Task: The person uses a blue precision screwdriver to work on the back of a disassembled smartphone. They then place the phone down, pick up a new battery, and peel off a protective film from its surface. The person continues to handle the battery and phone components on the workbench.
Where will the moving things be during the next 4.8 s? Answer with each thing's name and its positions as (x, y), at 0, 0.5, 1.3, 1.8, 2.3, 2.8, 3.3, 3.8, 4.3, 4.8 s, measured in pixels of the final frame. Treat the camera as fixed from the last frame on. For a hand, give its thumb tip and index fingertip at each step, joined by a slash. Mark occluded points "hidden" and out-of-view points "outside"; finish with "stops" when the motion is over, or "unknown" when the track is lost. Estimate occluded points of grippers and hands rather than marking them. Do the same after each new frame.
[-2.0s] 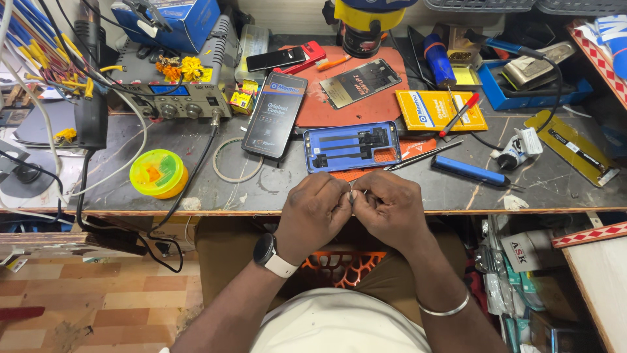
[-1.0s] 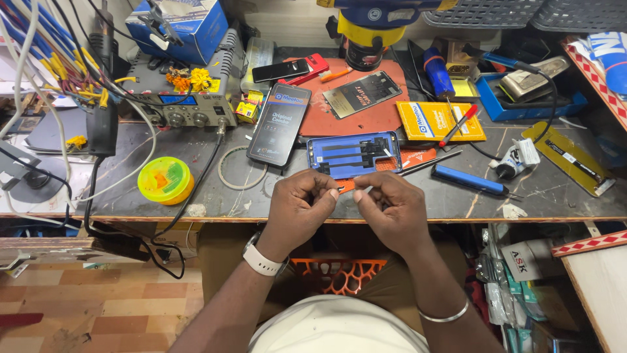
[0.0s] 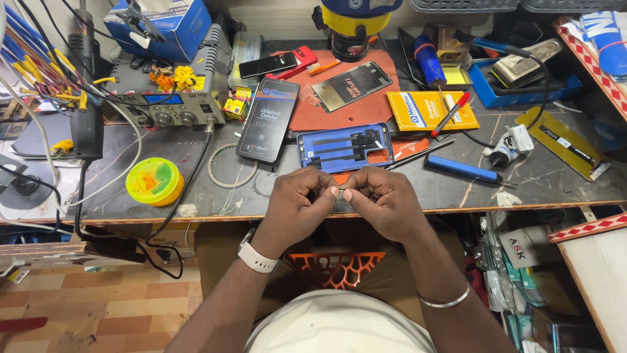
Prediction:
tiny thin phone flex strip: (341, 191) (339, 190) (342, 189) (342, 188) (341, 188) (342, 192) (342, 192) (344, 196) (346, 194) (352, 184)
right hand: (347, 195)/(349, 195) (346, 199)/(343, 184) (349, 194)/(349, 191) (344, 190)/(343, 185) (343, 192)/(342, 184) (345, 193)/(342, 193) (347, 193)/(348, 192) (347, 198)/(351, 198) (350, 195)/(355, 195) (360, 187)/(359, 187)

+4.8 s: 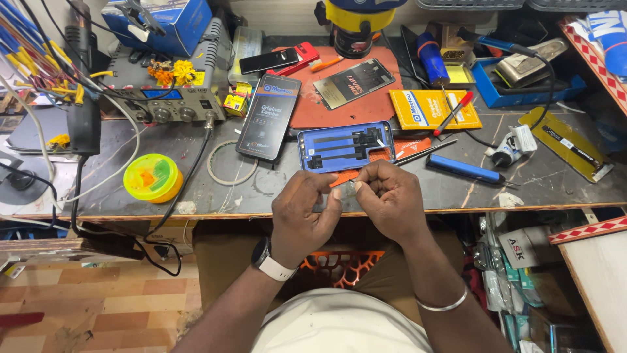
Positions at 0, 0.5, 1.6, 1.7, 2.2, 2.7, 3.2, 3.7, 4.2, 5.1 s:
tiny thin phone flex strip: (353, 183) (348, 195) (347, 195) (348, 195) (347, 195) (347, 195) (350, 190) (347, 191) (345, 194) (353, 183)
left hand: (336, 193)/(332, 179) (344, 194)/(333, 170) (343, 196)/(325, 164) (343, 195)/(326, 161) (344, 192)/(329, 172) (346, 192)/(331, 179) (341, 193)/(325, 180) (346, 190)/(331, 176) (342, 197)/(328, 166) (326, 179)/(300, 155)

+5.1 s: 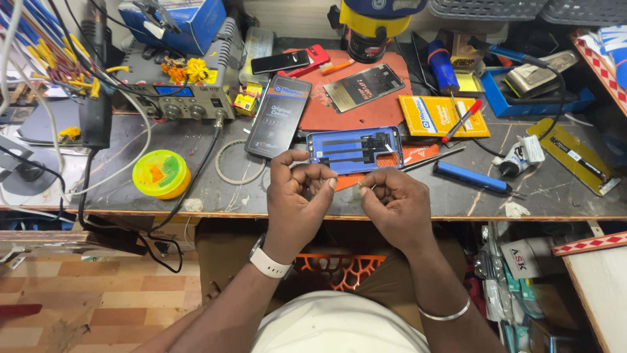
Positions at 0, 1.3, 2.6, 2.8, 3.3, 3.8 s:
black smartphone with printed screen film: (278, 116) (278, 116) (306, 175) stops
tiny thin phone flex strip: (360, 186) (351, 175) hidden hidden hidden hidden
left hand: (333, 181)/(308, 156) (334, 179)/(307, 149) (333, 216)/(307, 158) (337, 214)/(309, 153) (342, 215)/(310, 155) (347, 217)/(309, 156)
right hand: (364, 191)/(362, 188) (355, 177)/(374, 156) (355, 190)/(368, 159) (339, 188)/(353, 155) (329, 188)/(342, 156) (336, 188)/(345, 158)

